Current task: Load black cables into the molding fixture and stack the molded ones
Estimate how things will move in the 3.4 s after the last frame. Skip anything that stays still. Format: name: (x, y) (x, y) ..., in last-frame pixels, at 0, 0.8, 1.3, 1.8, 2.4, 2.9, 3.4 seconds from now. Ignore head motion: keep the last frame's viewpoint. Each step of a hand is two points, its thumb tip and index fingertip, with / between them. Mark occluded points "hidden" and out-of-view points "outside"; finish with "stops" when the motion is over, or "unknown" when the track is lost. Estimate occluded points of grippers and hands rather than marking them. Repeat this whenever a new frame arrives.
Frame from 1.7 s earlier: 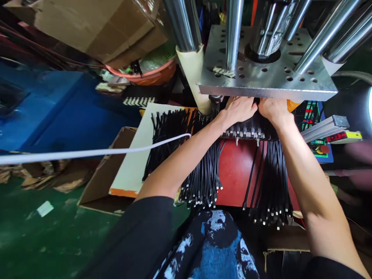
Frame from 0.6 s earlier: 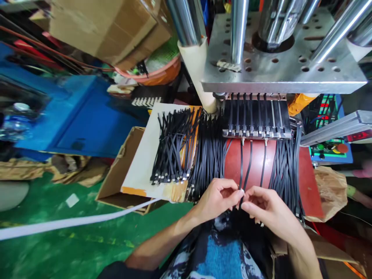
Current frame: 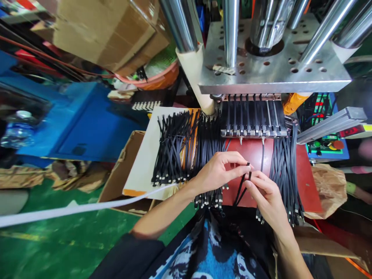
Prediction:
pair of flat black cables: (242, 188) (242, 160) (276, 119) (279, 114) (277, 109) (276, 120) (268, 115)
left hand: (253, 168)/(253, 173) (253, 128)/(251, 134) (265, 114)/(268, 105) (272, 143)/(276, 130) (277, 140)/(277, 121) (273, 96)/(269, 99) (214, 218)/(219, 215)
right hand: (246, 182)/(243, 188) (238, 185)/(244, 196) (270, 111)/(279, 122) (270, 108)/(271, 106) (289, 126)/(276, 113) (281, 90)/(278, 83) unknown

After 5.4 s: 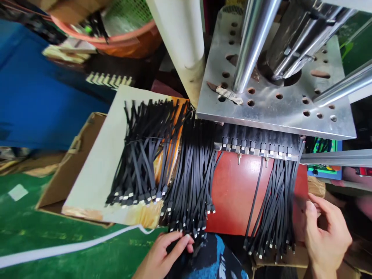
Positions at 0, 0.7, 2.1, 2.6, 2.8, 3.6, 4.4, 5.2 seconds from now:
left hand: (188, 237)/(191, 247) (186, 237)/(190, 242) (130, 252)/(108, 209) (150, 237)/(134, 214) (148, 234)/(131, 216) (144, 230)/(132, 214) (143, 231)/(135, 215) (150, 226)/(142, 211)
right hand: (304, 204)/(303, 194) (276, 180)/(277, 185) (289, 145)/(285, 155) (292, 146)/(282, 151) (287, 155)/(285, 142) unknown

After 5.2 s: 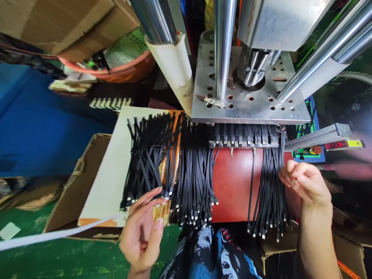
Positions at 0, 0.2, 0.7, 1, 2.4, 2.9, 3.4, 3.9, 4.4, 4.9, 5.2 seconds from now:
bunch of flat black cables: (242, 133) (242, 133) (242, 133) (242, 133) (234, 128) (230, 250) (257, 218) (240, 239) (162, 159) (151, 158) (151, 158)
black plastic molding runner: hidden hidden hidden hidden hidden (264, 217) (353, 195) hidden hidden hidden hidden
left hand: (163, 217)/(155, 203) (164, 217)/(156, 203) (183, 218)/(191, 208) (208, 228)/(219, 219) (229, 272)/(237, 263) outside/(240, 223) (257, 276)/outside outside (120, 232)/(126, 194) (179, 249)/(190, 233) (203, 236)/(212, 207)
right hand: (287, 172)/(285, 174) (275, 170)/(281, 181) (290, 171)/(290, 180) (288, 169)/(287, 176) (250, 114)/(252, 110) (288, 245)/(287, 232) outside (252, 253)/(231, 227) (109, 155)/(137, 153) (208, 206)/(216, 207) (216, 240)/(223, 239)

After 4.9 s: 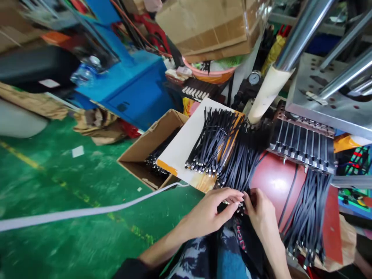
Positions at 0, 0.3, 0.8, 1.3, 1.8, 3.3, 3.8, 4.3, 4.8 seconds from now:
pair of flat black cables: hidden hidden (294, 196) (291, 194) (288, 205) (269, 176) (280, 134) stops
left hand: (237, 206)/(244, 201) (257, 206)/(257, 193) (270, 192)/(268, 198) (271, 197)/(273, 204) (294, 215)/(295, 231) (293, 145)/(287, 150) (271, 147)/(283, 138) (272, 156)/(281, 146) (282, 159)/(286, 141)
right hand: (246, 195)/(248, 200) (255, 221)/(255, 227) (284, 213)/(286, 221) (280, 217)/(281, 224) (277, 252)/(276, 262) (260, 204)/(266, 218) (282, 128)/(286, 138) (283, 127)/(284, 127) (293, 147)/(283, 137)

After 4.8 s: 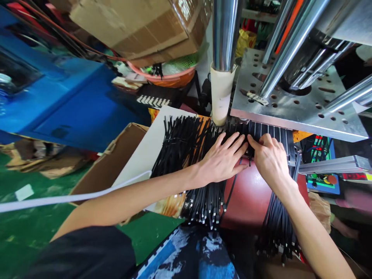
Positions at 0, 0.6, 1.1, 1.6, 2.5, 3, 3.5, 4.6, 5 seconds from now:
pair of flat black cables: hidden hidden (234, 179) (247, 190) (260, 198) (257, 217) (249, 223) (260, 139) (261, 139)
left hand: (247, 163)/(249, 143) (250, 122)/(249, 119) (222, 201)/(225, 204) (243, 216)/(241, 202) (263, 215)/(253, 208) (262, 215)/(263, 206) (270, 212)/(267, 209) (246, 160)/(255, 154) (252, 164)/(259, 152)
right hand: (257, 147)/(248, 137) (258, 119)/(253, 116) (229, 203)/(231, 205) (247, 220)/(243, 222) (254, 253)/(254, 258) (256, 212)/(250, 220) (250, 215)/(246, 220) (255, 134)/(261, 141) (258, 133)/(257, 130)

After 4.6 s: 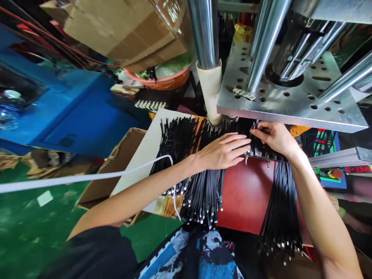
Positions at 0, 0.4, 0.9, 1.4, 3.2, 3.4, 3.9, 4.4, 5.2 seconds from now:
pair of flat black cables: hidden hidden hidden hidden (265, 225) (266, 221) (252, 216) (247, 188) (270, 139)
left hand: (241, 159)/(250, 152) (248, 163)/(254, 150) (256, 145)/(256, 128) (253, 126)/(258, 119) (268, 257)/outside (260, 255)/(262, 274) (267, 201)/(269, 204) (263, 158)/(263, 160) (256, 161)/(266, 153)
right hand: (249, 132)/(256, 139) (252, 130)/(252, 127) (265, 133)/(256, 124) (264, 125)/(258, 119) unknown

